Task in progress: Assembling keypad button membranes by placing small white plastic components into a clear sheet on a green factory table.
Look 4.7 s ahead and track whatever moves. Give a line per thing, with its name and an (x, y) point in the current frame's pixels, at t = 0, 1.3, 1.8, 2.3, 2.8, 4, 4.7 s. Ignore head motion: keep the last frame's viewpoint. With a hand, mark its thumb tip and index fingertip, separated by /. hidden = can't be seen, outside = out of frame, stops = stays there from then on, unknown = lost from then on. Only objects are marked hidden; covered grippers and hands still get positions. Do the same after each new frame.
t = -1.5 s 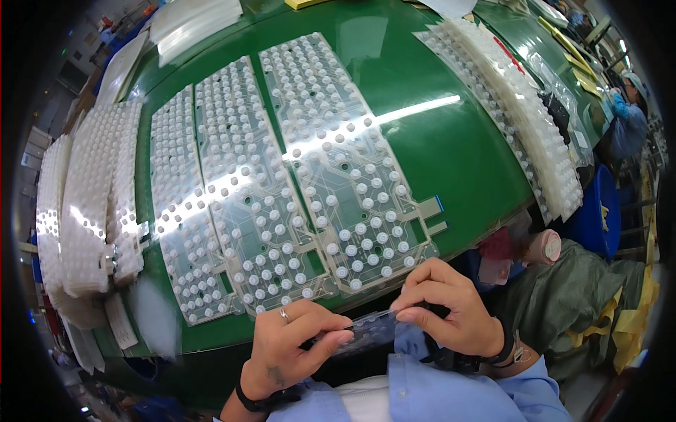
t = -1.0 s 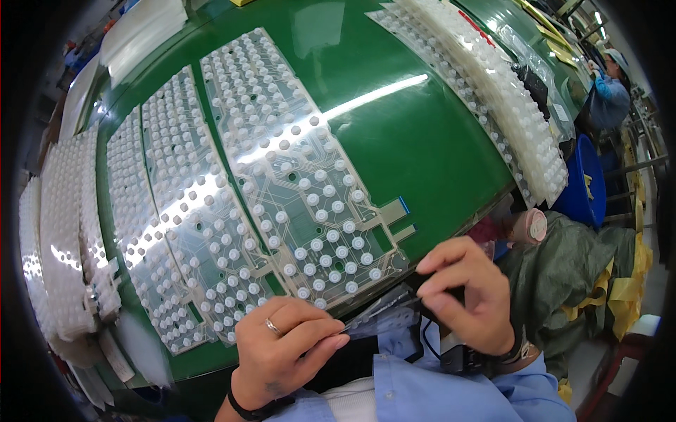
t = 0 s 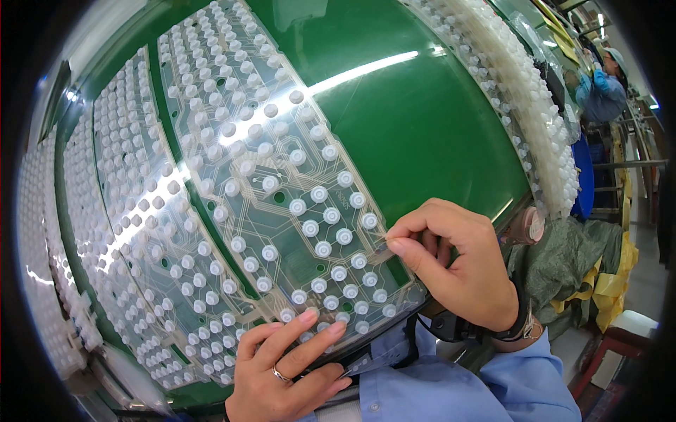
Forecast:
small transparent backing film: (380, 353) (375, 355) (388, 346) (405, 346) (406, 345) (408, 338) (336, 388)
left hand: (346, 380)/(328, 371) (335, 381)/(323, 375) (343, 374)/(332, 371) (381, 357)/(373, 355) (381, 360)/(371, 358) (382, 356)/(371, 355) (311, 399)/(296, 397)
right hand: (400, 243)/(401, 240) (410, 330)/(408, 289) (440, 366)/(451, 354) (424, 282)/(417, 276) (423, 277)/(416, 274) (434, 274)/(418, 268) (342, 391)/(333, 382)

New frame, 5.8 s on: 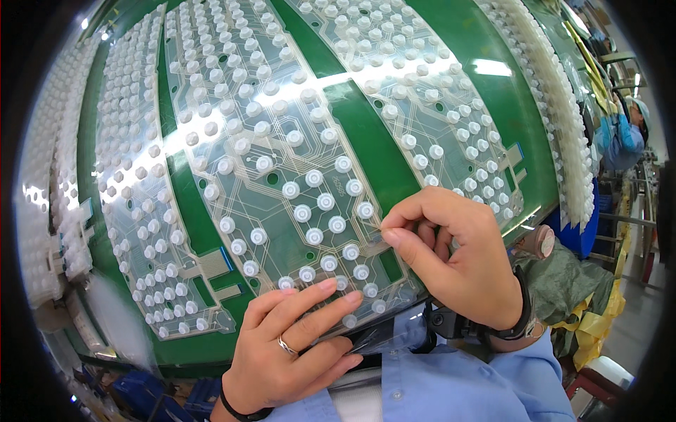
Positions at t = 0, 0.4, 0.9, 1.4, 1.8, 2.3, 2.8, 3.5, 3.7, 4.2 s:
clear keypad membrane with white buttons: (269, 148) (269, 148) (269, 148) (269, 148) (269, 148) (269, 148) (269, 148) (269, 148) (269, 148) (280, 180)
small transparent backing film: (382, 332) (385, 333) (386, 331) (382, 338) (385, 360) (400, 330) (401, 331) (397, 330) (398, 328) (287, 370)
left hand: (351, 360)/(335, 351) (351, 362)/(336, 353) (352, 361)/(335, 352) (346, 357)/(329, 348) (349, 360)/(326, 356) (368, 354)/(354, 352) (371, 355)/(354, 352) (366, 353)/(349, 351) (367, 352)/(349, 351) (232, 379)/(226, 364)
right hand: (396, 236)/(397, 230) (397, 237)/(393, 231) (395, 234)/(392, 229) (394, 284)/(401, 222) (410, 367)/(406, 364) (419, 282)/(419, 276) (417, 278)/(413, 272) (420, 288)/(413, 279) (416, 285)/(414, 272) (358, 342)/(320, 319)

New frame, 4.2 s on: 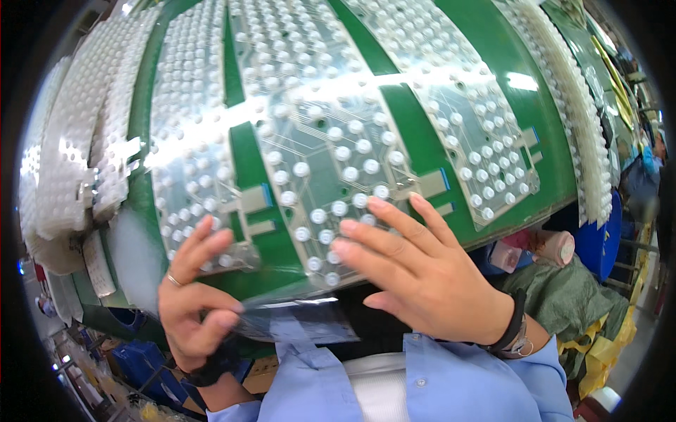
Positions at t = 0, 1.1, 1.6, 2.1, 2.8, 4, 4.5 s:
clear keypad membrane with white buttons: (319, 132) (413, 80) stops
clear keypad membrane with white buttons: (192, 137) (221, 143) (225, 149) stops
small transparent backing film: (296, 320) (359, 312) (349, 310) (348, 309) (345, 307) (364, 309) (357, 314)
left hand: (237, 316)/(234, 306) (314, 331)/(278, 313) (324, 337)/(289, 320) unknown
right hand: (372, 297)/(340, 255) (354, 230)/(350, 214) (345, 215)/(340, 208) (346, 218)/(339, 210) (341, 205)/(339, 170) (375, 265)/(370, 253) (351, 252)/(349, 247)

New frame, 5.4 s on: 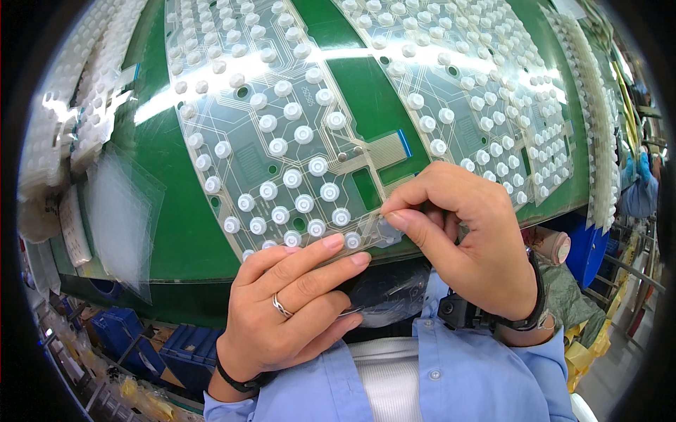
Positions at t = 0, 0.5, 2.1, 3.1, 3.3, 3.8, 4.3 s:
clear keypad membrane with white buttons: (523, 87) (523, 87) (523, 87) (540, 28) (497, 58) (504, 111) hidden
clear keypad membrane with white buttons: (438, 72) (438, 72) (438, 72) (546, 22) (502, 54) (507, 107) hidden
clear keypad membrane with white buttons: (257, 100) (257, 100) (423, 40) (539, 15) (502, 51) (510, 104) hidden
small transparent backing film: (389, 296) (387, 294) (415, 343) (429, 309) (429, 304) (419, 305) (427, 289)
left hand: (356, 315)/(332, 307) (355, 313)/(329, 310) (362, 339)/(344, 329) (370, 317)/(358, 307) (378, 309)/(366, 300) (374, 298)/(363, 289) (368, 294)/(355, 288)
right hand: (402, 216)/(396, 209) (407, 225)/(393, 208) (514, 181)/(510, 132) (577, 181)/(577, 136) (543, 174)/(540, 145) (540, 239)/(526, 211) (624, 226)/(626, 207)

